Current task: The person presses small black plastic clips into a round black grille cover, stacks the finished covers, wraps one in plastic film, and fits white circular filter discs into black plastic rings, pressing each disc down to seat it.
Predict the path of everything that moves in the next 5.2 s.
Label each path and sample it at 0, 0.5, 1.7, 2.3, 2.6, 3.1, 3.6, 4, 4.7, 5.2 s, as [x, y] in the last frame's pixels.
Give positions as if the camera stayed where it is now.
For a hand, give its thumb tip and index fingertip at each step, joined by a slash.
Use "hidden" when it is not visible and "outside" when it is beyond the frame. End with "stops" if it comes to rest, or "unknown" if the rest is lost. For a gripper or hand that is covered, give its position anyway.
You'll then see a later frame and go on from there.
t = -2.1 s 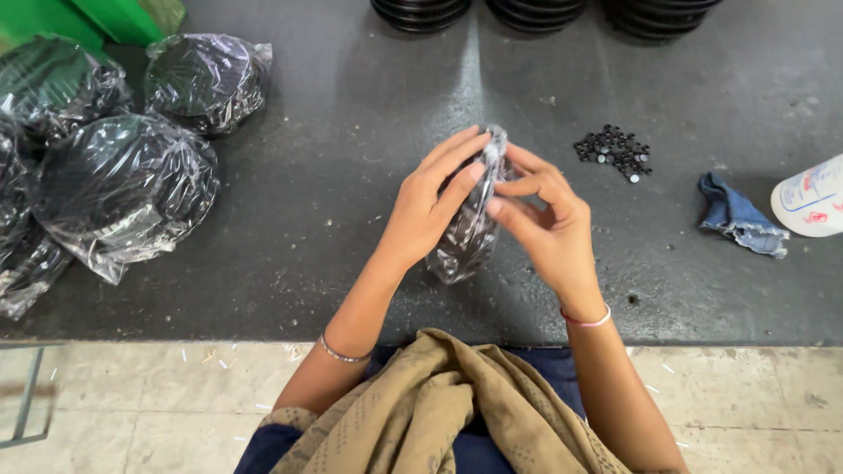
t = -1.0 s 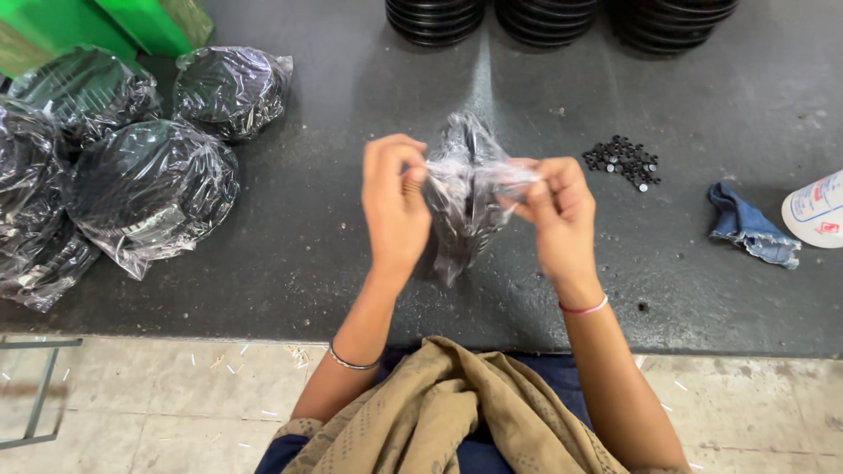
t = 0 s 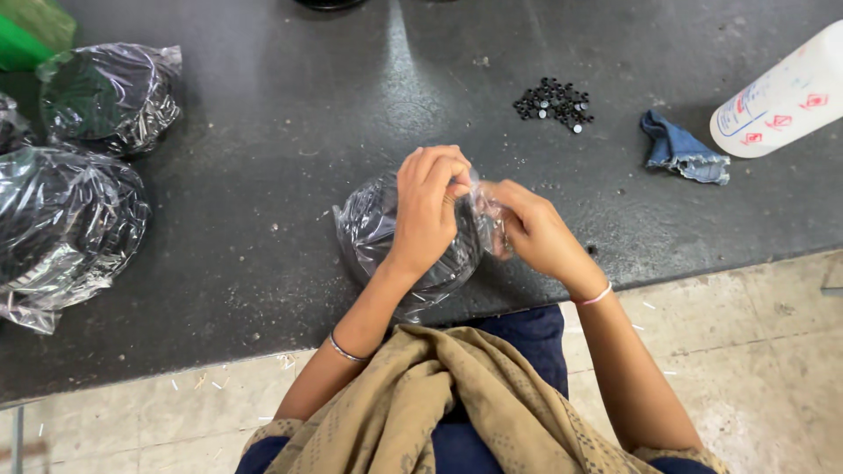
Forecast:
round black ribbed housing: [408, 240] [419, 225] [453, 176] [454, 159] stops
round black housing with white disc: [414, 253] [425, 240] [458, 192] [452, 174] stops
clear plastic bag: [415, 240] [432, 221] [338, 226] [417, 278] [494, 276] [673, 320] hidden hidden hidden hidden
left hand: [464, 181]/[464, 177] [380, 182]/[367, 172] [212, 206]/[218, 205] [389, 275]/[400, 258] [467, 304]/[479, 255] [379, 276]/[387, 237] [285, 283]/[284, 258] [155, 276]/[124, 267] outside [1, 246]/outside
right hand: [499, 218]/[477, 204] [471, 200]/[467, 146] [514, 172]/[508, 177] [415, 323]/[412, 231] [486, 307]/[495, 236] [674, 321]/[674, 307] [459, 305]/[463, 295] [438, 301]/[438, 291] [500, 303]/[502, 298] [559, 287]/[553, 274]

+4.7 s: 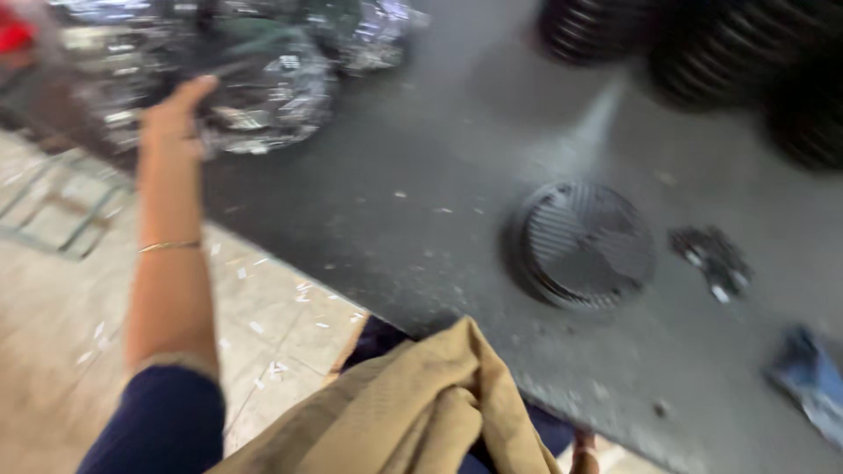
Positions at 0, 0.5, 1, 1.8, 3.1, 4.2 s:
round black ribbed housing: [587, 244] [587, 244] [604, 221] [675, 143] stops
round black housing with white disc: [574, 252] [574, 252] [594, 228] [638, 168] stops
round black ribbed housing with white disc: [261, 87] [259, 80] [323, 132] [466, 202] [456, 220] [462, 196]
round black housing with white disc: hidden [254, 96] [318, 147] [472, 221] [476, 225] [479, 203]
clear plastic bag: [261, 92] [258, 87] [314, 129] [470, 209] [462, 213] [469, 193]
left hand: [211, 80]/[206, 74] [219, 77]/[220, 67] [284, 147]/[255, 130] [448, 265]/[420, 188] [461, 237]/[466, 184] [442, 225]/[454, 206]
right hand: [514, 384]/[518, 381] [598, 416]/[600, 401] [555, 281]/[568, 255] [517, 200]/[546, 161] [489, 251]/[509, 192] [479, 226]/[483, 219]

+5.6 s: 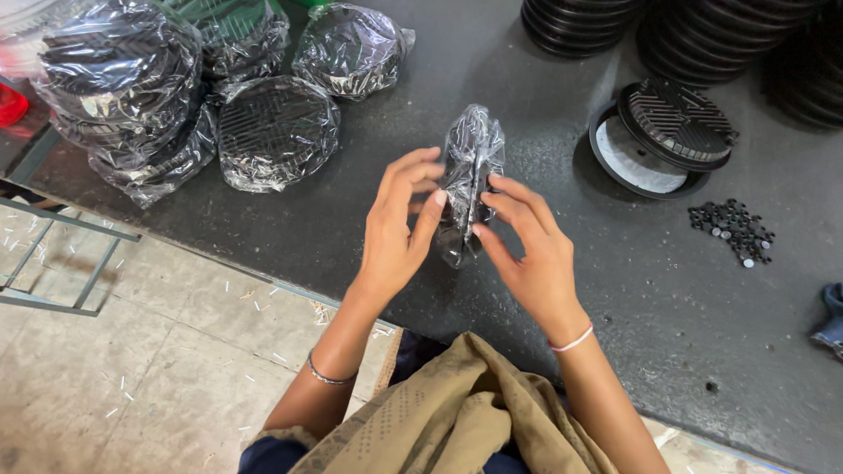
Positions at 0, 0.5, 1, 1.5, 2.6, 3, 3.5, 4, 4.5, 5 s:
round black ribbed housing with white disc: [461, 184] [475, 188] [500, 235] [518, 251] [534, 204] [526, 178] stops
round black housing with white disc: [483, 188] [499, 195] [502, 249] [517, 263] [528, 220] [520, 190] stops
clear plastic bag: [470, 183] [480, 187] [501, 235] [538, 257] [427, 238] [439, 278] [659, 433] hidden hidden hidden
left hand: [441, 196]/[439, 175] [424, 169]/[423, 168] [538, 216]/[535, 215] [553, 249]/[548, 233] [407, 240]/[408, 198] [421, 266]/[431, 251] [599, 420]/[634, 383] [574, 385]/[597, 368] [578, 398]/[595, 387] [592, 399]/[607, 391]
right hand: [477, 228]/[487, 197] [538, 218]/[543, 215] [561, 265]/[565, 228] [603, 316]/[659, 271] [586, 246]/[581, 248] [534, 271]/[562, 236] [674, 463]/[678, 428] [620, 378]/[620, 375] [580, 366]/[583, 363] [586, 377]/[590, 374]

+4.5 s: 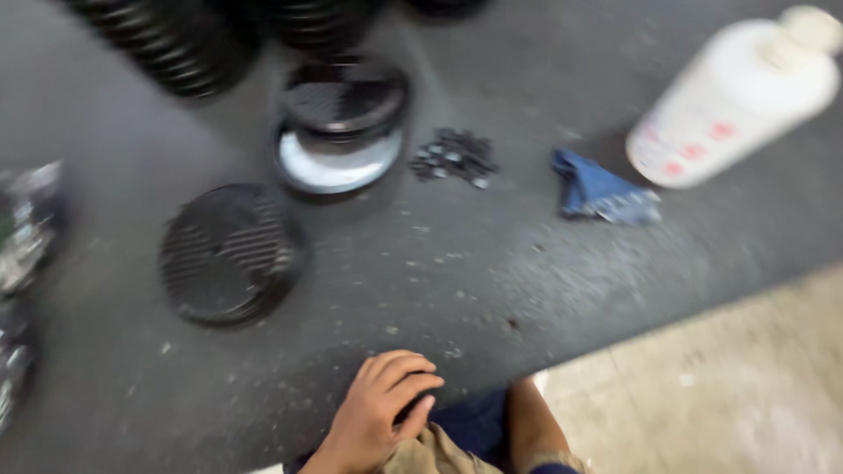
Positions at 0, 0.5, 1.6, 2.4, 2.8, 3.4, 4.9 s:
round black ribbed housing: [342, 97] [342, 97] [353, 86] [324, 100] [317, 110] stops
round black housing with white disc: [339, 150] [339, 150] [339, 150] [319, 117] [314, 127] stops
round black ribbed housing with white disc: [227, 253] [227, 253] [227, 253] [227, 253] [227, 253] [301, 260] [354, 272]
round black housing with white disc: [237, 263] [237, 263] [237, 263] [237, 263] [237, 263] [225, 250] [190, 292]
left hand: [427, 402]/[433, 383] [432, 398]/[439, 383] [419, 140]/[386, 88] [368, 142]/[350, 93] [191, 170]/[186, 163] [185, 199]/[208, 195] [146, 267]/[133, 243]
right hand: [491, 311]/[493, 305] [504, 315]/[507, 309] [528, 343]/[530, 334] [689, 282]/[695, 276] [480, 296]/[474, 280] [400, 248]/[385, 242] [491, 278]/[487, 266]

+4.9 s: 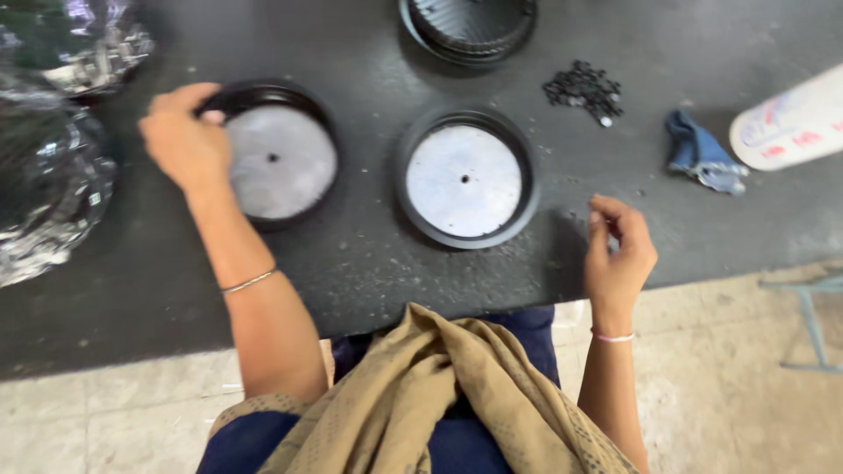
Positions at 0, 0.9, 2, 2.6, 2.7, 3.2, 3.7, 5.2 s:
round black ribbed housing with white disc: [465, 178] [465, 178] [465, 178] [465, 178] [465, 178] [465, 178] [453, 179] [437, 180]
round black housing with white disc: [270, 157] [254, 143] stops
blue denim rag: [702, 155] [758, 137] outside outside outside outside outside [505, 217]
white plastic bottle: [793, 122] [793, 122] [836, 108] outside outside [818, 105] [768, 117] [768, 117]
left hand: [213, 119]/[208, 86] [221, 87]/[224, 67] [247, 70]/[255, 53] [285, 68]/[293, 55] [296, 69]/[303, 55] [371, 102]/[374, 83] [397, 153]/[404, 115] [481, 201]/[478, 154]
right hand: [595, 213]/[596, 201] [820, 90]/[817, 79] outside outside outside outside outside [532, 225]/[510, 211]

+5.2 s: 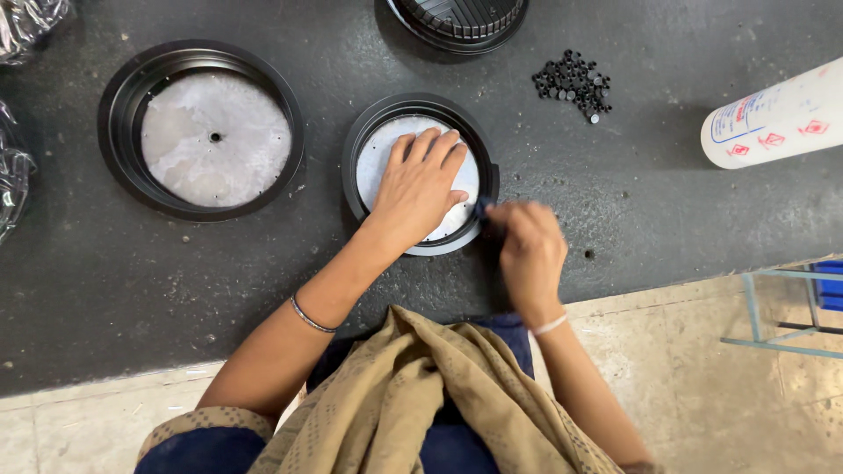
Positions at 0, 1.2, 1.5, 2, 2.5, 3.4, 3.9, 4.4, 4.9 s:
round black ribbed housing with white disc: [419, 175] [412, 181] [403, 164] [393, 152] [394, 150] [409, 157] outside [129, 2] [129, 2]
round black housing with white disc: [211, 134] [211, 134] [211, 134] [211, 134] [211, 134] [211, 134] [211, 134] [205, 127] [394, 192]
blue denim rag: [490, 217] [514, 197] [488, 143] [356, 103] [446, 223] [476, 246] [492, 245] [488, 246] [501, 246]
left hand: [465, 198]/[462, 147] [365, 140]/[344, 108] [367, 151]/[351, 126] [349, 99]/[340, 89] [363, 133]/[353, 89] [358, 125]/[346, 92] outside [118, 78]/[84, 68] [320, 147]/[303, 104]
right hand: [517, 225]/[495, 211] [514, 171]/[519, 157] [493, 137]/[496, 127] [364, 103]/[354, 91] [481, 224]/[447, 217] [480, 240]/[476, 227] [496, 223]/[494, 211] [490, 224]/[489, 210] [512, 222]/[512, 209]

